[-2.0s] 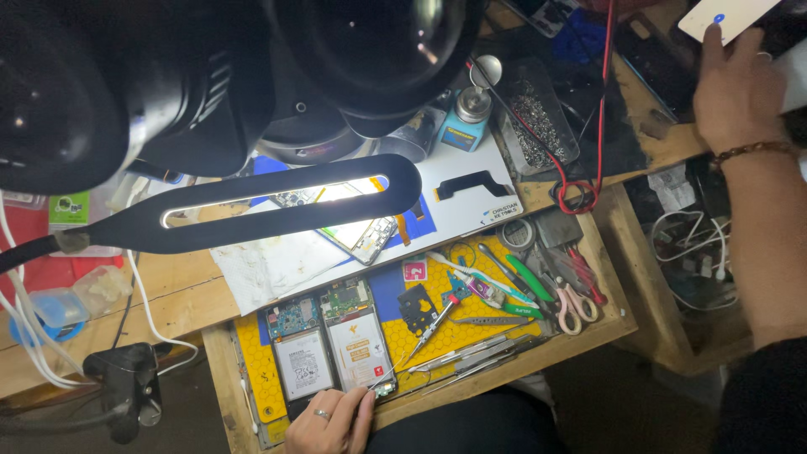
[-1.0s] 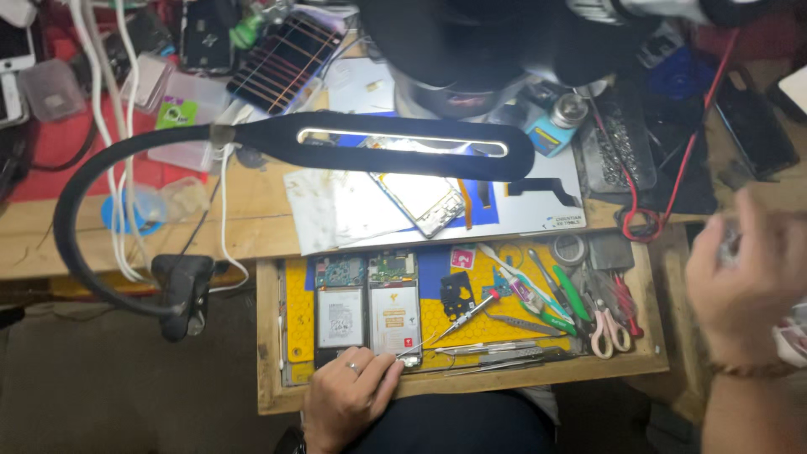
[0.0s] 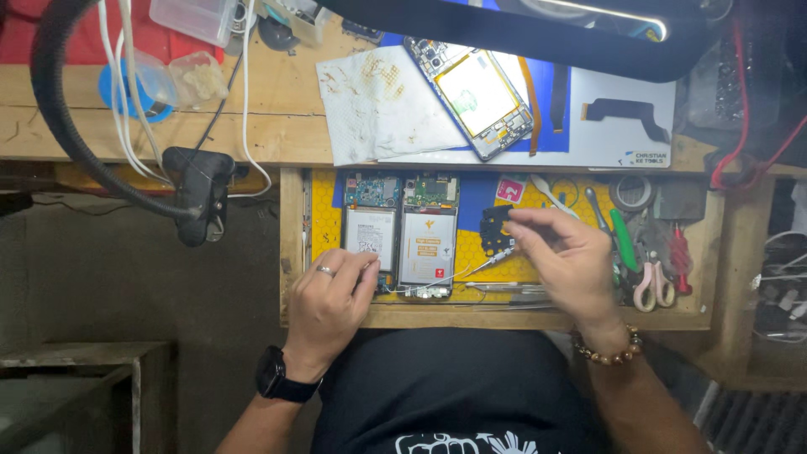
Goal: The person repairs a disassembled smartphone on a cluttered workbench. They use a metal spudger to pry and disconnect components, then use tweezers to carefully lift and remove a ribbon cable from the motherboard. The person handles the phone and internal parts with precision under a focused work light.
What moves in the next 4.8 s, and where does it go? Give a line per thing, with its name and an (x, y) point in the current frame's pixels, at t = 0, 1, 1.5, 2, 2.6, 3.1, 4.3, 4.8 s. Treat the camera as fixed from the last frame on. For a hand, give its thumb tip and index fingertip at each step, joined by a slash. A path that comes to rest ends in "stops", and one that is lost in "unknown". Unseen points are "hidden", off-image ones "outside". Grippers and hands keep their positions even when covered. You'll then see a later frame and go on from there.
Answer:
opened smartphone with yellow-edged battery and green tab: (472, 91) (470, 93) (473, 106) (478, 129) (447, 193) (432, 235) (436, 278) (435, 275)
left hand: (372, 265)/(370, 261) (381, 276)/(374, 278) (381, 276)/(375, 278) (435, 223)/(440, 202) (445, 232)/(451, 217) (429, 269)/(432, 238) (417, 245)/(420, 249) (415, 248)/(417, 247)
right hand: (514, 230)/(511, 214) (458, 147)/(518, 83) (470, 157)/(526, 99) (474, 188)/(542, 120) (479, 230)/(491, 183) (461, 232)/(452, 210) (449, 254)/(433, 247) (445, 252)/(431, 244)

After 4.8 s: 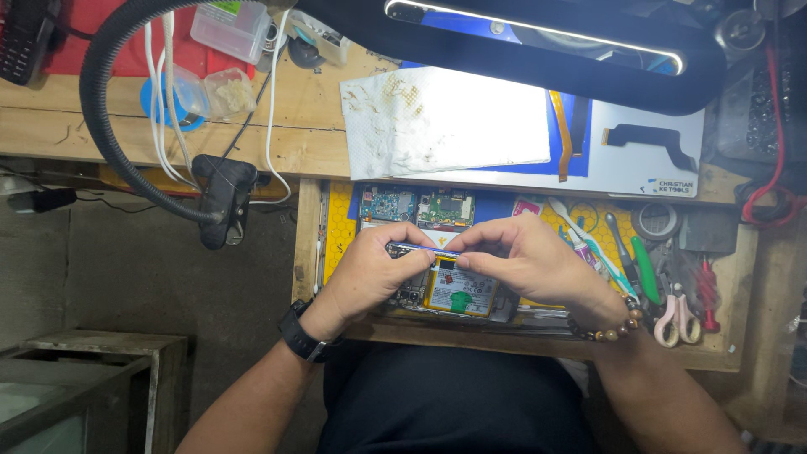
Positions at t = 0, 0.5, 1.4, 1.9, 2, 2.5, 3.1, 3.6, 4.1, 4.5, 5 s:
opened smartphone with yellow-edged battery and green tab: (450, 285) (450, 283) (453, 283) (456, 280) (455, 280) (455, 283) (464, 273) (469, 269) (462, 240) (460, 161) (471, 135)
left hand: (431, 256)/(433, 255) (429, 256)/(431, 257) (432, 247)/(434, 251) (439, 247)/(438, 250) (440, 248)/(439, 250) (442, 256)/(439, 256) (446, 242)/(445, 247) (450, 242)/(450, 247) (436, 220)/(438, 221) (438, 131)/(439, 132) (458, 108)/(450, 88)
right hand: (461, 261)/(447, 253) (458, 260)/(443, 250) (463, 253)/(449, 246) (465, 249)/(450, 243) (465, 249)/(450, 243) (462, 253)/(451, 248) (513, 250)/(506, 229) (529, 247)/(523, 231) (570, 203)/(571, 189) (536, 189)/(569, 127) (505, 178)/(548, 92)

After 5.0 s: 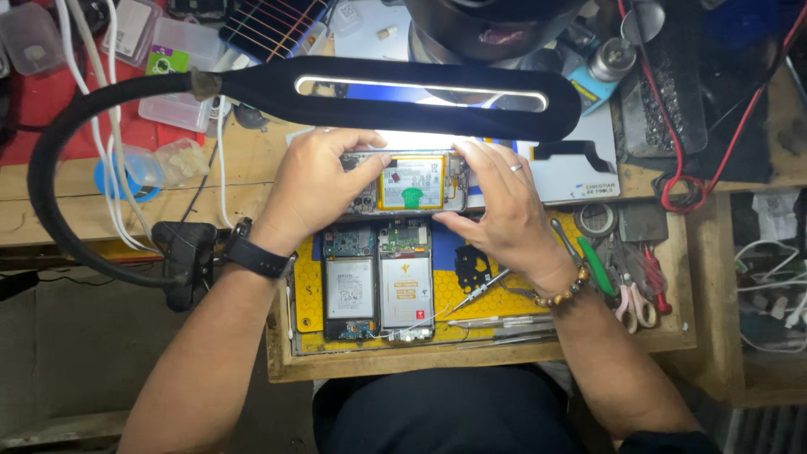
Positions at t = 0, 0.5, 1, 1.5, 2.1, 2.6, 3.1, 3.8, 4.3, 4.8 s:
slim silver metal spudger: (498, 322) (498, 322) (498, 322) (498, 322) (498, 322) (529, 317) (533, 316) (571, 276) (580, 198) (541, 189)
left hand: (388, 162)/(379, 145) (391, 206)/(379, 139) (389, 223)/(373, 152) (387, 217)/(373, 154) (387, 221)/(374, 162) (390, 221)/(374, 161) (393, 222)/(378, 156) (397, 232)/(377, 161) (397, 229)/(376, 156) (400, 226)/(386, 167)
right hand: (441, 215)/(458, 142) (446, 209)/(473, 134) (549, 285)/(554, 280) (540, 317)/(536, 311) (582, 339)/(584, 325) (563, 364)/(577, 323) (586, 334)/(579, 317) (572, 286)/(581, 275) (542, 205)/(536, 192) (447, 160)/(448, 133)

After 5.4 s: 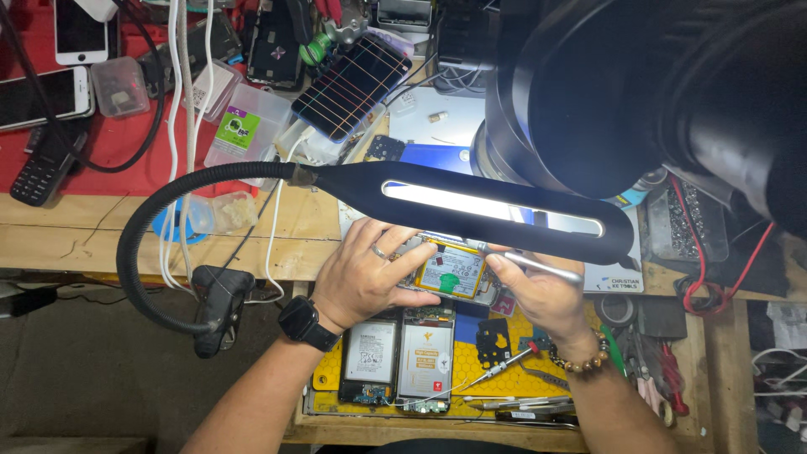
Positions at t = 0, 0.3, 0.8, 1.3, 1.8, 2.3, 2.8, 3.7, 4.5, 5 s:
slim silver metal spudger: (532, 265) (513, 268) (510, 269) (515, 273) (514, 271) (532, 272) (533, 280) (547, 279) (560, 282) (565, 286)
right hand: (493, 259)/(490, 244) (481, 266)/(481, 246) (480, 267)/(479, 248) (486, 268)/(484, 251) (485, 270)/(482, 253) (497, 272)/(493, 255) (505, 279)/(497, 261) (511, 275)/(512, 257) (524, 278)/(521, 261) (523, 278)/(525, 264)

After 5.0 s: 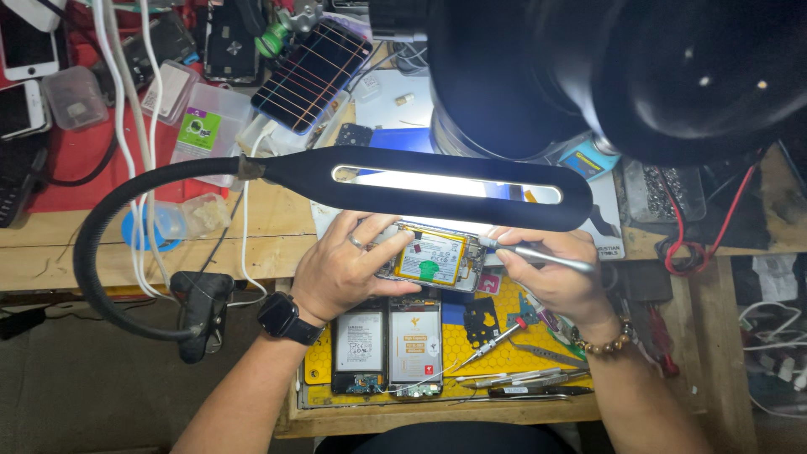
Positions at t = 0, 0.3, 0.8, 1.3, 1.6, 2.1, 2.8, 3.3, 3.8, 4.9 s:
slim silver metal spudger: (540, 256) (490, 263) (481, 268) (477, 271) (472, 289) (473, 293) (479, 287) (477, 288) (476, 298) (475, 284)
right hand: (500, 253)/(499, 238) (455, 261)/(459, 241) (445, 261)/(453, 243) (442, 259)/(449, 245) (442, 271)/(441, 255) (443, 281)/(438, 261) (441, 264)/(447, 253) (443, 268)/(444, 255) (441, 279)/(438, 263) (438, 266)/(442, 252)

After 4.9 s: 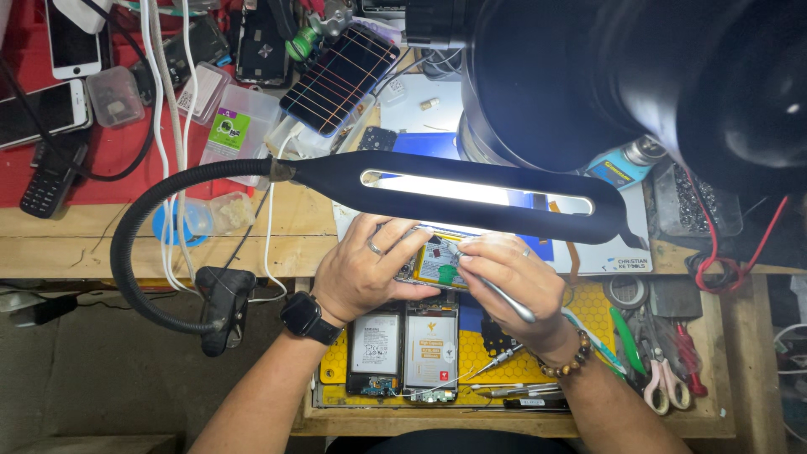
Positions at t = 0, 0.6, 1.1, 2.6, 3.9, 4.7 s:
slim silver metal spudger: (497, 290) (499, 290) (498, 293) (502, 302) (504, 291) (576, 247)
right hand: (460, 270)/(465, 256) (463, 271)/(466, 257) (459, 271)/(464, 258) (462, 280)/(461, 266) (470, 270)/(463, 260) (534, 243)/(540, 228)

